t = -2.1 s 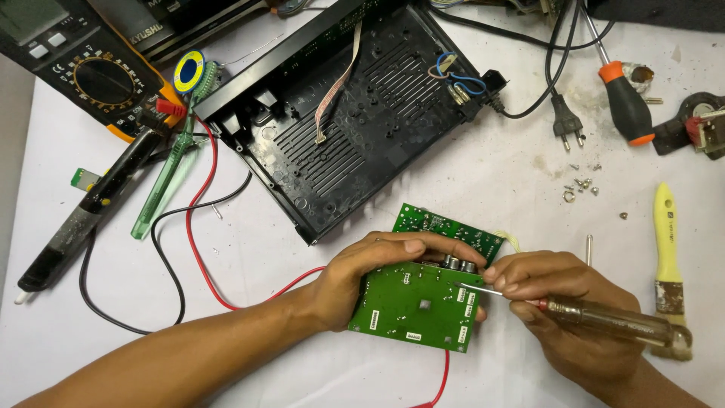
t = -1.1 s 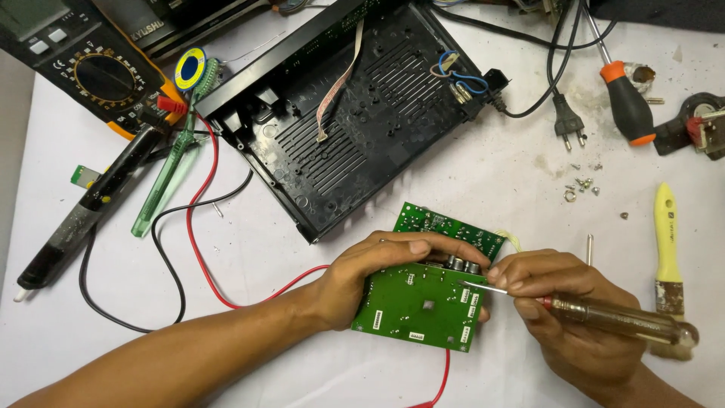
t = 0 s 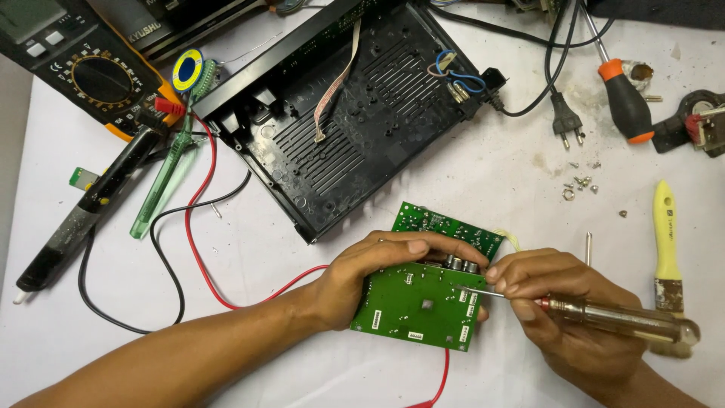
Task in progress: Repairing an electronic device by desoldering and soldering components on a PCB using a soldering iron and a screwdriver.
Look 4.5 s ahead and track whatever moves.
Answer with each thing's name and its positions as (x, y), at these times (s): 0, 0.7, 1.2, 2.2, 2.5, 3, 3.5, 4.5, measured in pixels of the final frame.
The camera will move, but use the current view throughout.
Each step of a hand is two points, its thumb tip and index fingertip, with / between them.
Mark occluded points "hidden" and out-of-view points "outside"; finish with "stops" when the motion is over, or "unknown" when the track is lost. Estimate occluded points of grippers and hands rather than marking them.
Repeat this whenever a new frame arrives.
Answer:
screwdriver with clear amber handle: (586, 313) (568, 326) (570, 324) (576, 322) (576, 319) (561, 322) (547, 322) (558, 319)
left hand: (427, 247)/(479, 260) (419, 224)/(479, 260) (424, 224)/(481, 263) (424, 228)/(481, 263) (425, 227)/(483, 266) (420, 218)/(482, 264) (418, 215)/(478, 263) (414, 209)/(480, 261)
right hand: (518, 305)/(514, 292) (507, 305)/(506, 295) (503, 302)/(504, 291) (502, 302)/(508, 291) (506, 297)/(512, 291) (495, 299)/(496, 293) (481, 303)/(483, 291) (492, 301)/(500, 288)

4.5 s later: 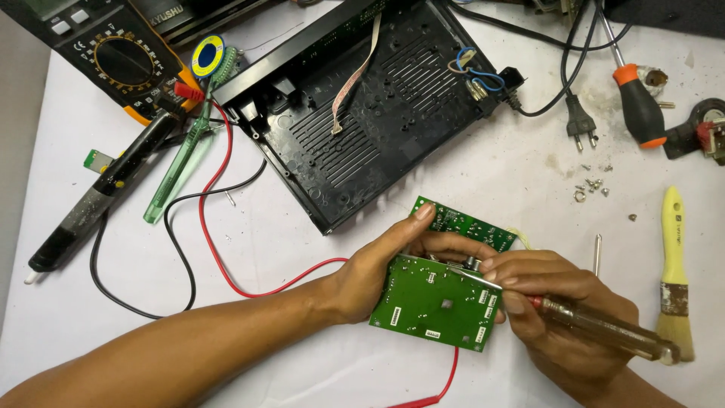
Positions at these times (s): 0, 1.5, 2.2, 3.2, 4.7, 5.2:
screwdriver with clear amber handle: (572, 316) (566, 319) (562, 322) (530, 321) (516, 320) (491, 326)
left hand: (431, 204)/(494, 258) (425, 198)/(495, 256) (428, 197)/(495, 256) (404, 179)/(485, 243) (412, 182)/(488, 252) (413, 184)/(479, 262)
right hand: (506, 297)/(514, 285) (507, 296)/(510, 288) (498, 299)/(502, 291) (472, 288)/(468, 294) (458, 294)/(453, 297) (447, 295)/(444, 294)

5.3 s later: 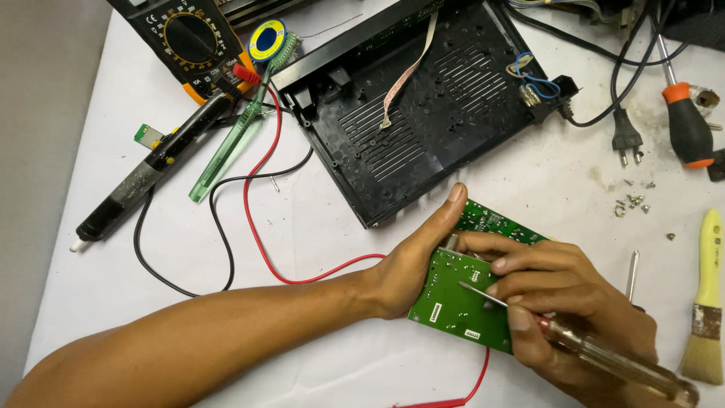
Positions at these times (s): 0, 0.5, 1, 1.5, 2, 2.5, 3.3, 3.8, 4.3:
large green circuit board with white labels: (473, 300) (478, 297) (476, 287) (450, 263) (445, 236) (454, 280) (446, 281) (397, 276) (444, 302)
small green circuit board with yellow connector: (498, 226) (498, 226) (498, 226) (498, 226) (536, 259) (651, 244) (540, 226) stops
screwdriver with clear amber handle: (578, 343) (655, 376) (590, 336) (520, 364) stops
stubby black screwdriver: (631, 299) (631, 299) (631, 299) (628, 316) stops
left hand: (462, 183)/(539, 258) (447, 175)/(554, 261) (442, 165)/(550, 247) (404, 156)/(518, 210) (390, 130)/(532, 164) (486, 210)/(504, 234) (506, 261)/(497, 254) (432, 274)/(437, 249) (510, 289)/(501, 271)
right hand: (515, 304)/(513, 310) (655, 301)/(660, 342) (561, 353)/(592, 354) (578, 306)/(602, 295) (515, 277)/(536, 223) (626, 282)/(681, 219) (546, 257)/(561, 200) outside outside

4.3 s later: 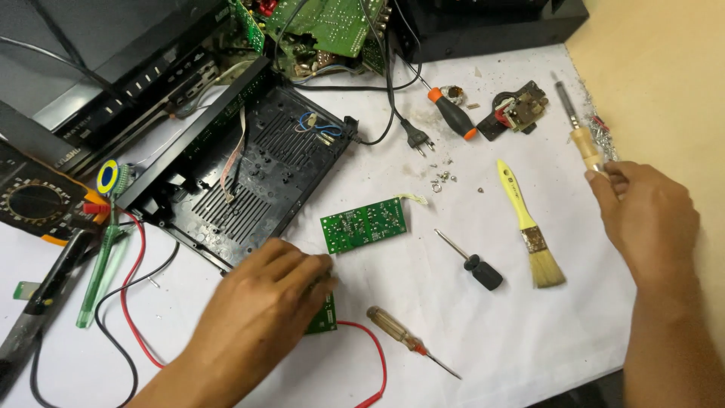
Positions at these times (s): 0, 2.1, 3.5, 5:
soldering iron with wooden handle: (581, 136) (568, 81) (498, 204) (509, 208)
left hand: (334, 282)/(326, 272) (356, 255)/(344, 199) (357, 241)/(343, 197) (358, 239)/(344, 197)
right hand: (594, 177)/(609, 174) (600, 114)/(582, 107) (520, 205)/(527, 205) (542, 195)/(542, 201)

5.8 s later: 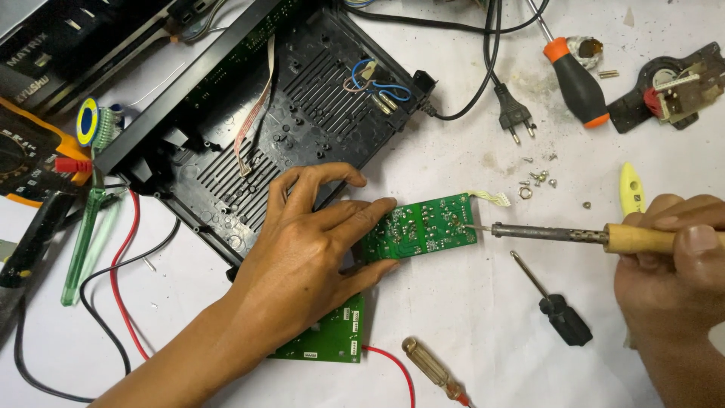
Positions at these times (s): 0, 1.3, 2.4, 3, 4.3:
soldering iron with wooden handle: (609, 238) (609, 234) (621, 227) outside outside
screwdriver with black and orange handle: (562, 59) (562, 59) (562, 59) (562, 59) (631, 94)
right hand: (685, 229)/(664, 239) (682, 223)/(659, 234) (704, 215)/(676, 222) outside (664, 159)/outside

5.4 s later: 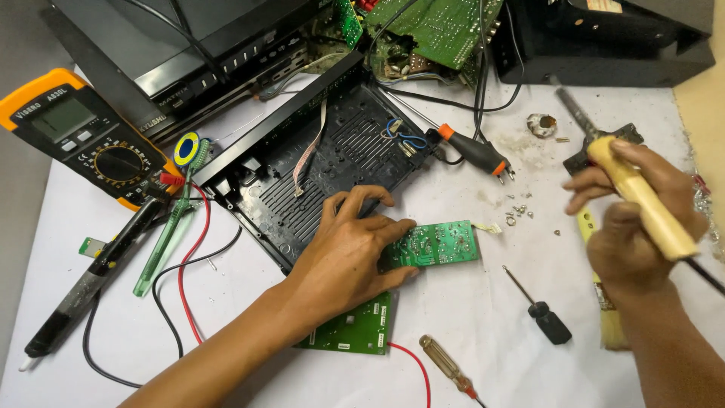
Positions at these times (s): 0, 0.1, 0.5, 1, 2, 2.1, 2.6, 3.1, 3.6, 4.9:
soldering iron with wooden handle: (603, 148) (602, 170) (641, 167) (642, 161) (623, 152) (623, 152) (618, 153) (637, 158) (579, 243) (578, 250)
right hand: (626, 207)/(621, 150) (672, 212)/(646, 157) (678, 181)/(667, 177) (693, 166)/(686, 170) (661, 156)/(668, 162) (660, 157)/(667, 162) (655, 156)/(660, 160) (689, 168)/(683, 166) (638, 233)/(623, 243) (636, 240)/(625, 238)

